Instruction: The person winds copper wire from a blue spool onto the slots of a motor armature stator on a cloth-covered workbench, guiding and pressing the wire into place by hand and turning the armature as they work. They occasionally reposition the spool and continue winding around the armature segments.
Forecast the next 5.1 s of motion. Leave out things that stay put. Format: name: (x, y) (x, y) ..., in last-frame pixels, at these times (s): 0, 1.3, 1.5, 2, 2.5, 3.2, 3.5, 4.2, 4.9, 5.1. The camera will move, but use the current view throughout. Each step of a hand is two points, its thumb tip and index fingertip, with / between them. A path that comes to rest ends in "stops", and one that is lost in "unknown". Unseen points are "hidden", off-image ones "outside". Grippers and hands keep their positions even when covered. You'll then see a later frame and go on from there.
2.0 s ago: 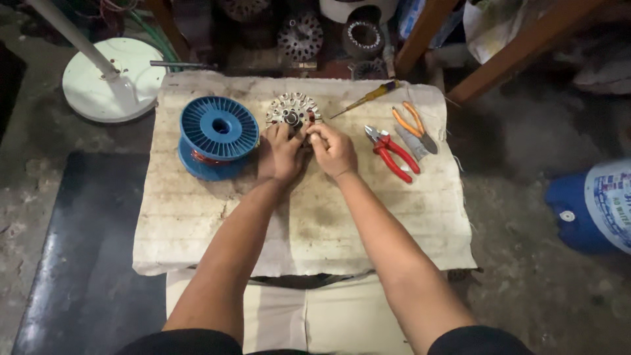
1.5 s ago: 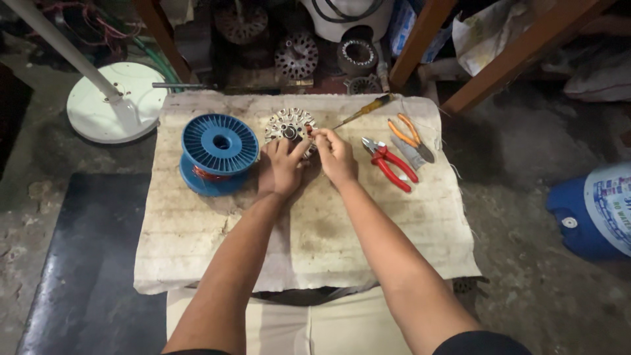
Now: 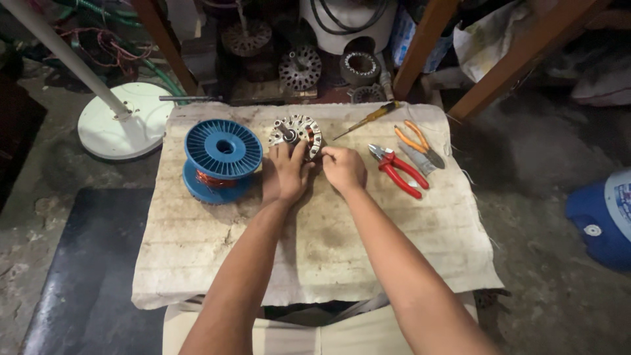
left hand: (311, 166)/(305, 141) (306, 169)/(303, 142) (307, 160)/(300, 139) (306, 168)/(304, 143) (310, 171)/(306, 147) (310, 165)/(318, 146) (312, 166)/(314, 142) (312, 165)/(312, 140) (311, 161)/(300, 143) (312, 163)/(301, 147)
right hand: (323, 155)/(320, 150) (326, 156)/(322, 152) (326, 153)/(323, 146) (324, 152)/(323, 152) (319, 152)/(312, 146) (324, 144)/(325, 146) (328, 140)/(330, 140) (329, 152)/(327, 143) (327, 159)/(322, 159) (326, 153)/(324, 154)

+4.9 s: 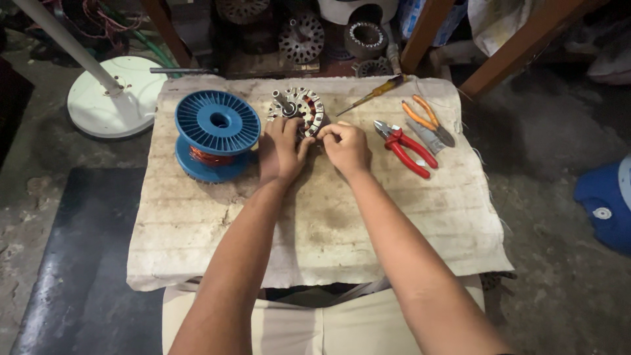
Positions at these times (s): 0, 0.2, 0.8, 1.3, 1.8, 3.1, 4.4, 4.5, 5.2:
blue spool of copper wire: (217, 134) (217, 134) (217, 134) (214, 138) (211, 131) (212, 141) (219, 131) (221, 128) (223, 118)
left hand: (312, 140)/(301, 121) (313, 142)/(302, 125) (265, 178)/(265, 176) (361, 136)/(373, 130) (252, 196)/(251, 175) (253, 179)/(245, 118) (235, 148)/(215, 133) (238, 143)/(215, 121) (251, 128)/(229, 101)
right hand: (329, 138)/(323, 138) (328, 132)/(326, 133) (325, 123)/(315, 110) (325, 123)/(313, 110) (330, 125)/(318, 116) (328, 124)/(317, 120) (325, 126)/(314, 118) (326, 128)/(316, 121) (328, 130)/(316, 123)

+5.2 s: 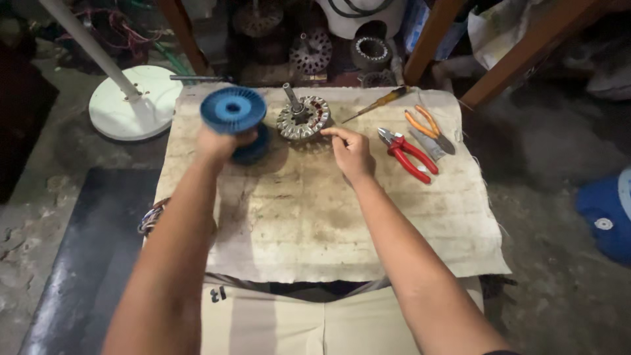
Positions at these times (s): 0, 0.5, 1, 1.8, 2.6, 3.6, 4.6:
dark stator with old copper windings: (166, 221) (166, 221) (176, 229) hidden hidden hidden hidden
left hand: (260, 133)/(241, 108) (236, 196)/(212, 180) (211, 222)/(178, 195) (221, 218)/(213, 213) (316, 143)/(316, 122) (318, 144)/(314, 120) (316, 157)/(319, 133)
right hand: (334, 138)/(323, 131) (334, 136)/(324, 130) (335, 137)/(326, 131) (333, 133)/(325, 130) (347, 130)/(350, 111) (329, 133)/(331, 125) (330, 143)/(326, 136)

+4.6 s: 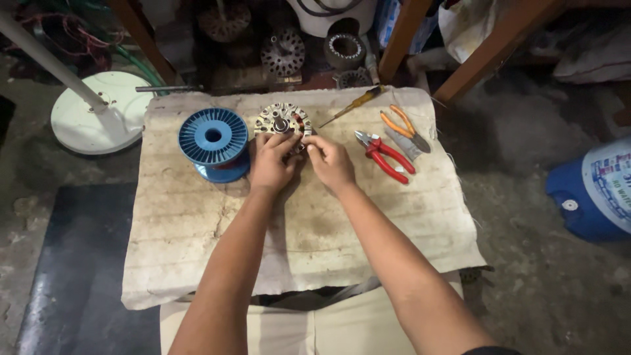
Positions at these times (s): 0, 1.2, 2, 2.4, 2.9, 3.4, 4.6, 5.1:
right hand: (310, 145)/(305, 138) (312, 140)/(307, 128) (311, 123)/(310, 129) (318, 127)/(322, 127) (314, 140)/(311, 132) (310, 141)/(308, 137) (318, 123)/(321, 124) (317, 129)/(316, 125)

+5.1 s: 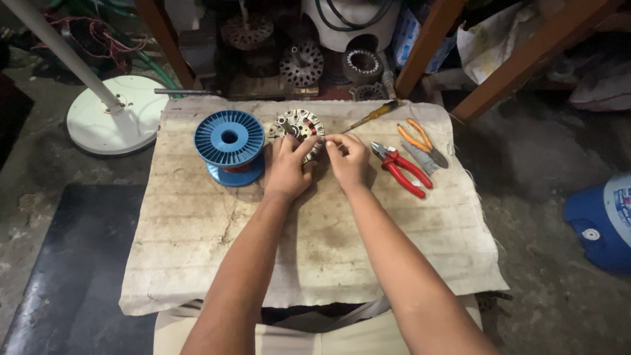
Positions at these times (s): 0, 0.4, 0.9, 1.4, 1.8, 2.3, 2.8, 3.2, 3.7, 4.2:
left hand: (310, 166)/(318, 140) (313, 165)/(314, 134) (314, 162)/(305, 136) (313, 161)/(306, 143) (312, 166)/(307, 145) (314, 167)/(311, 149) (311, 168)/(319, 145) (311, 166)/(319, 141) (312, 166)/(320, 139) (314, 166)/(314, 133)
right hand: (329, 141)/(329, 137) (331, 137)/(333, 134) (328, 151)/(323, 146) (327, 153)/(321, 152) (329, 151)/(324, 152) (321, 145)/(314, 140) (326, 135)/(329, 135) (330, 133)/(333, 132) stops

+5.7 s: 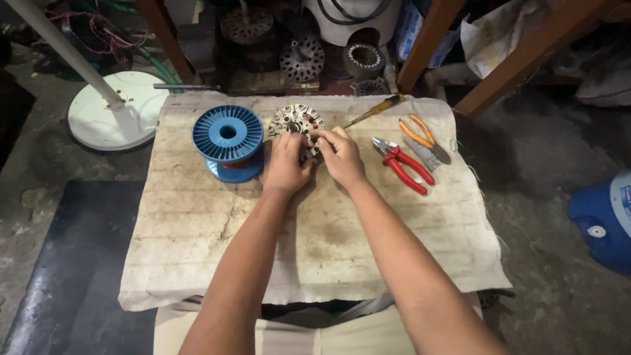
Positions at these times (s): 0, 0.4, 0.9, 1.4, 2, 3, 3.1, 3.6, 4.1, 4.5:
left hand: (312, 161)/(306, 143) (311, 163)/(318, 139) (313, 162)/(317, 138) (313, 155)/(309, 133) (308, 163)/(311, 143) (315, 162)/(313, 132) (314, 162)/(313, 131) (314, 162)/(314, 134) (316, 157)/(311, 132) (313, 163)/(315, 136)
right hand: (319, 141)/(314, 133) (328, 130)/(335, 131) (330, 136)/(333, 132) (327, 146)/(322, 142) (317, 139)/(313, 134) (324, 139)/(328, 135) (329, 135)/(333, 132) (330, 142)/(330, 137) (328, 145)/(324, 146) (325, 145)/(324, 145)

